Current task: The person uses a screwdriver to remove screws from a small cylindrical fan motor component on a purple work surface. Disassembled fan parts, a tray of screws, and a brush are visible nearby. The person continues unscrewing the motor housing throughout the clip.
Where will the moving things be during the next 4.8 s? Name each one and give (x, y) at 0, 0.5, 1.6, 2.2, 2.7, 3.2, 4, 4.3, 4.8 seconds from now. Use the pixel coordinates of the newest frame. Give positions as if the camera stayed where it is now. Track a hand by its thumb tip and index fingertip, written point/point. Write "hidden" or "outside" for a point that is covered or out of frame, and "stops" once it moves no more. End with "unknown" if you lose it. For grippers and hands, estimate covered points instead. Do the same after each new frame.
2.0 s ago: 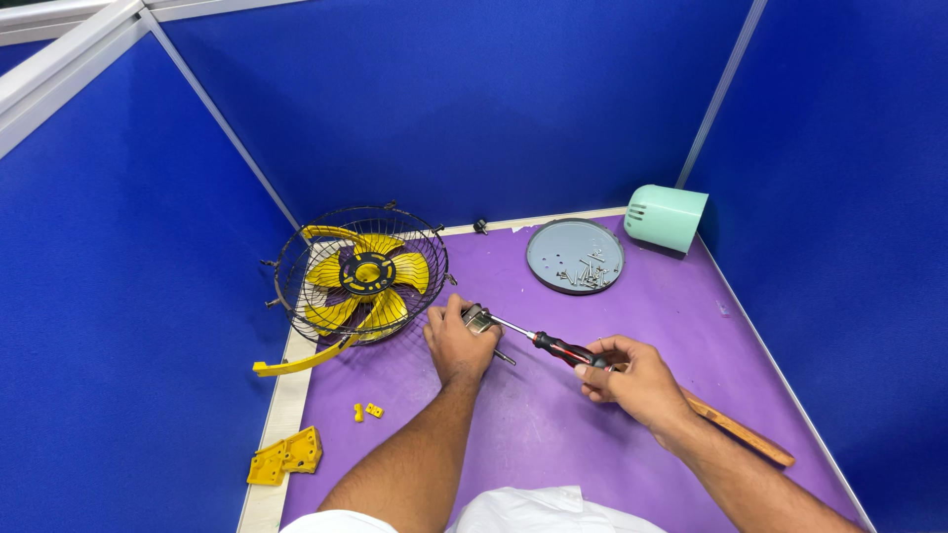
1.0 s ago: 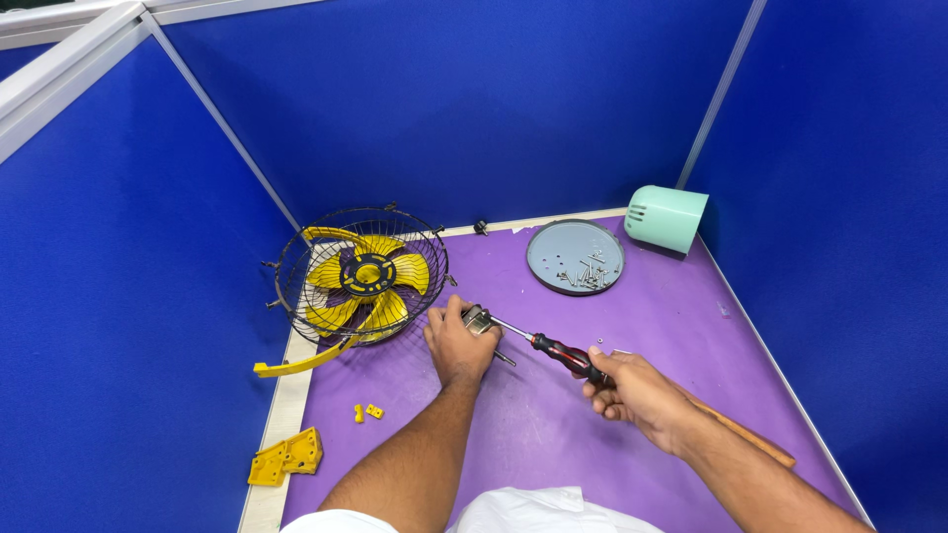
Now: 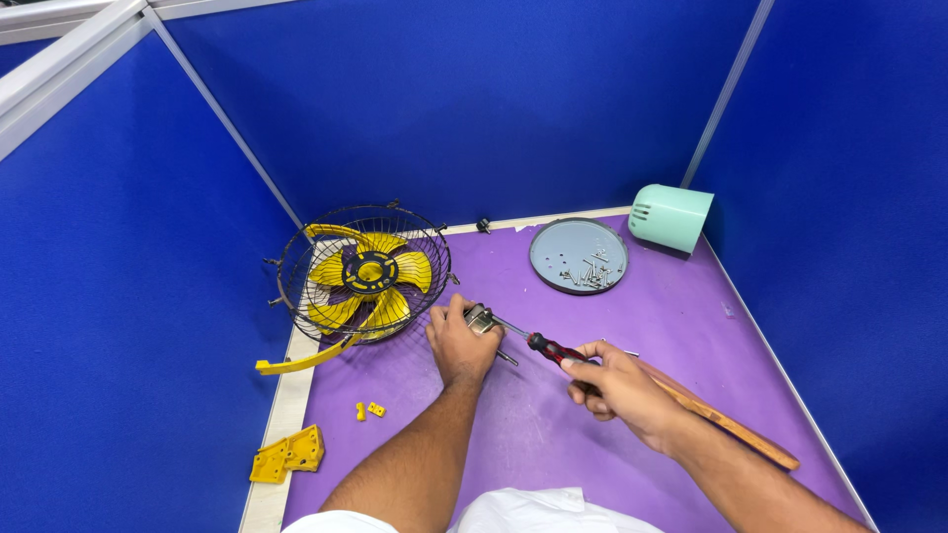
right hand: (567, 362)/(570, 367) (567, 391)/(566, 371) (577, 374)/(572, 369) (589, 364)/(581, 368) (596, 357)/(589, 361) (596, 353)/(588, 357) (571, 370)/(565, 397) (563, 378)/(562, 374) (559, 370)/(564, 375)

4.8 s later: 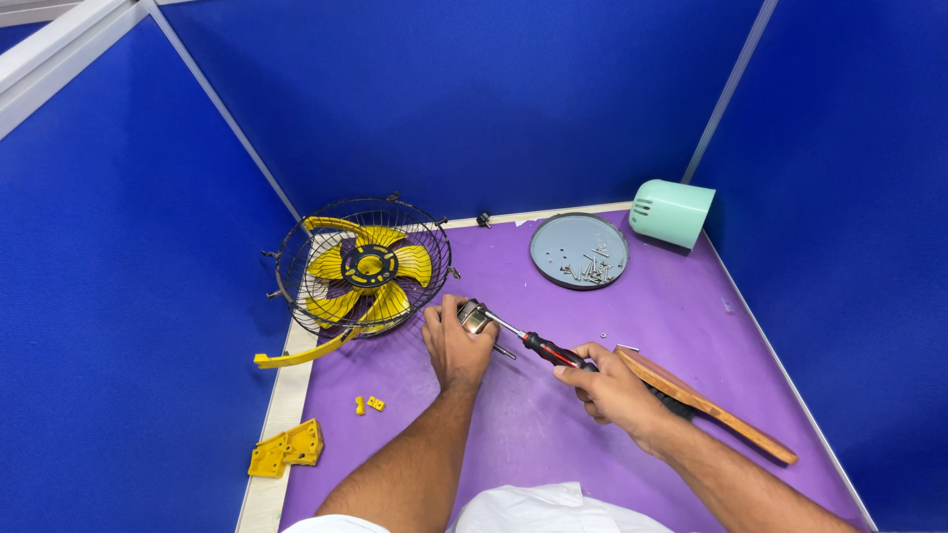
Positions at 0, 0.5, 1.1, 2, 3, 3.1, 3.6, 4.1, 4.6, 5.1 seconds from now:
right hand: (559, 368)/(564, 373) (561, 361)/(554, 370) (556, 381)/(566, 371) (569, 379)/(568, 359) (577, 362)/(571, 356) (581, 359)/(568, 368) (566, 361)/(575, 370) (556, 371)/(564, 350) (550, 374)/(560, 357) (555, 360)/(550, 374)

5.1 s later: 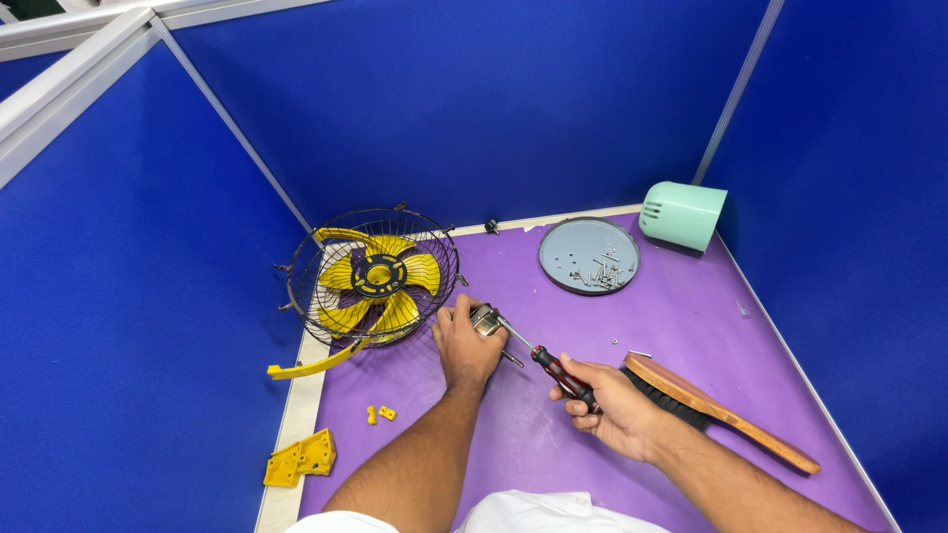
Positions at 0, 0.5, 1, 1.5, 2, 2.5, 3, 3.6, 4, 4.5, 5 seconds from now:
right hand: (564, 364)/(559, 379) (563, 379)/(557, 380) (561, 388)/(566, 359) (565, 370)/(575, 356) (572, 361)/(580, 349) (559, 378)/(572, 367) (572, 353)/(556, 375) (560, 378)/(556, 368) (557, 383)/(566, 363) (574, 360)/(564, 372) (562, 375)/(566, 363)

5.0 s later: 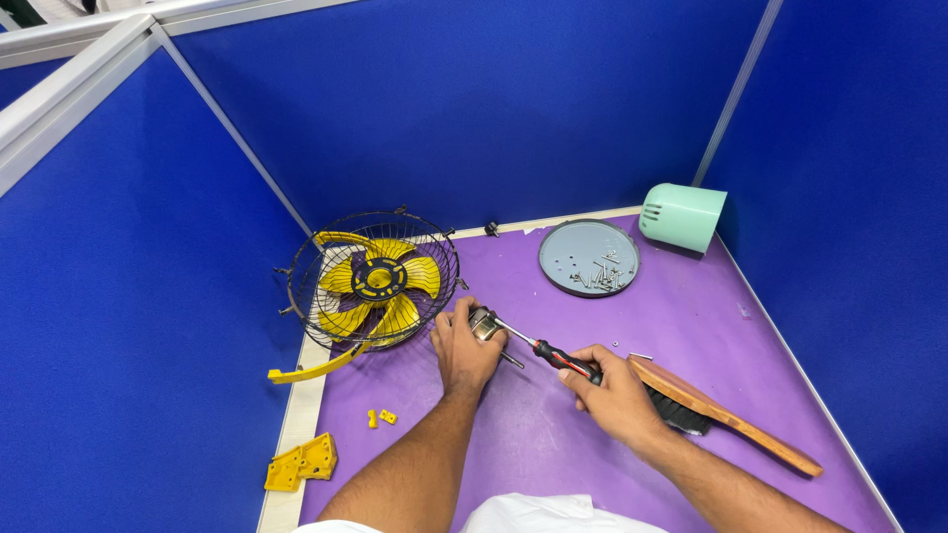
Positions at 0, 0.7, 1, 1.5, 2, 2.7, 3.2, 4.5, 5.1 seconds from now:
right hand: (563, 378)/(566, 367) (559, 378)/(568, 366) (567, 357)/(559, 379) (561, 379)/(568, 367) (556, 375)/(565, 365) (565, 358)/(557, 371) (553, 384)/(540, 343) (561, 377)/(554, 348) (555, 365)/(535, 358)

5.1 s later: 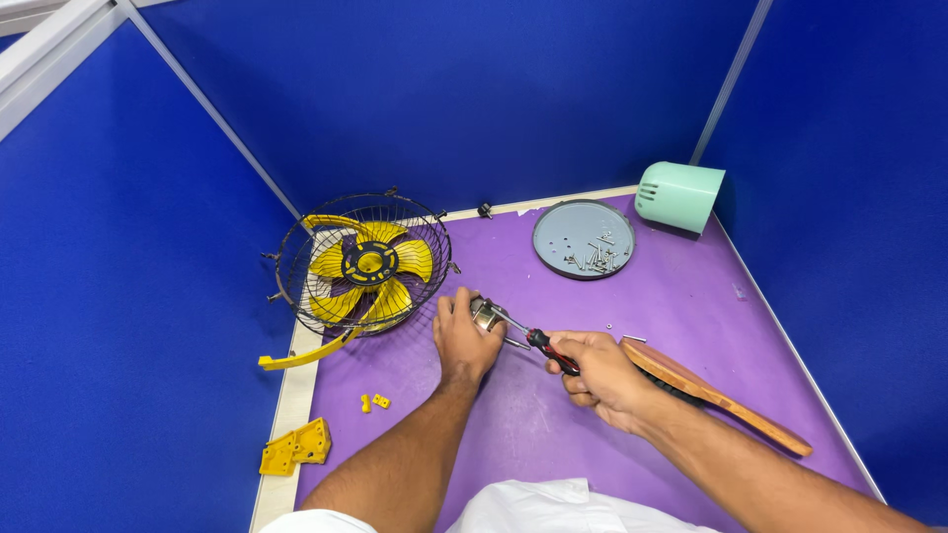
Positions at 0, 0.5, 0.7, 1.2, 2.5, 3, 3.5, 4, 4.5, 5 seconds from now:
red and black screwdriver: (539, 341) (549, 338) (551, 338) (548, 333) (544, 335) (543, 334) (565, 365) (554, 349) stops
cylindrical metal fan motor: (486, 315) (493, 316) (494, 318) (489, 317) (487, 315) (480, 316) (460, 343) (485, 339) (492, 335) (495, 336)
wooden brush with black bristles: (708, 394) (708, 394) (708, 394) (708, 394) (708, 394) (708, 394) (708, 394) (702, 396) (715, 357) (732, 365)
left hand: (503, 324)/(476, 295) (512, 329)/(486, 297) (512, 331)/(486, 297) (505, 328)/(482, 299) (503, 321)/(479, 295) (500, 321)/(470, 293) (470, 338)/(427, 338) (506, 351)/(457, 328) (510, 353)/(470, 314) (515, 355)/(488, 311)
right hand: (556, 345)/(536, 339) (567, 366)/(560, 340) (560, 357)/(557, 330) (570, 341)/(555, 341) (567, 342)/(548, 334) (567, 341)/(553, 332) (589, 411)/(566, 368) (582, 376)/(564, 350) (683, 349)/(678, 310) (638, 347)/(636, 346)

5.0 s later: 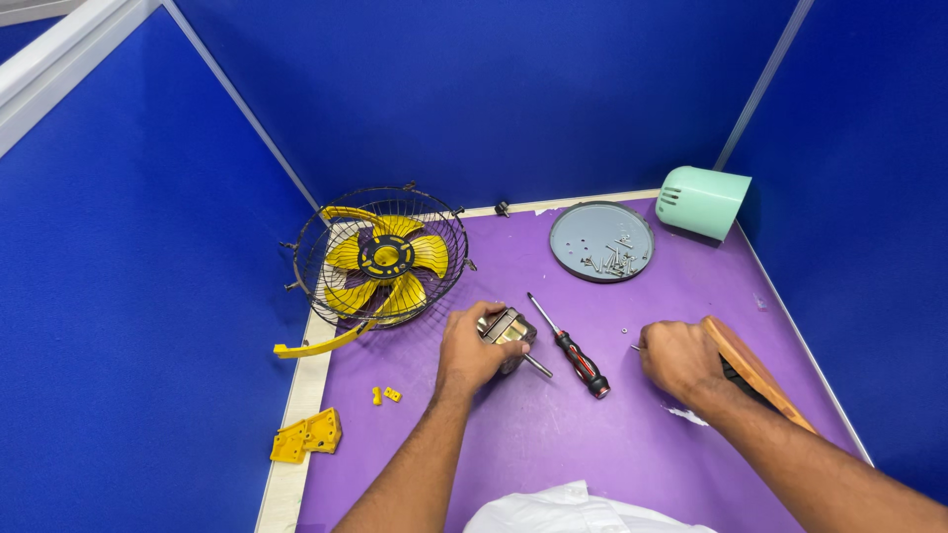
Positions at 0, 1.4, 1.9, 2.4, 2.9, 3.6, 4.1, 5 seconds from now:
long silver screw: (637, 348) (529, 330) (527, 325) hidden hidden hidden hidden hidden
left hand: (526, 353)/(500, 307) (520, 357)/(514, 311) (517, 358)/(513, 311) (517, 354)/(512, 308) (518, 357)/(504, 297) (517, 369)/(517, 308) (520, 362)/(519, 307) (520, 364)/(518, 318)
right hand: (651, 350)/(649, 349) (530, 335)/(534, 318) (532, 334)/(524, 316) (528, 330)/(526, 329) (559, 312)/(558, 304) (621, 333)/(620, 323) (560, 313)/(559, 308) (533, 325)/(525, 319)

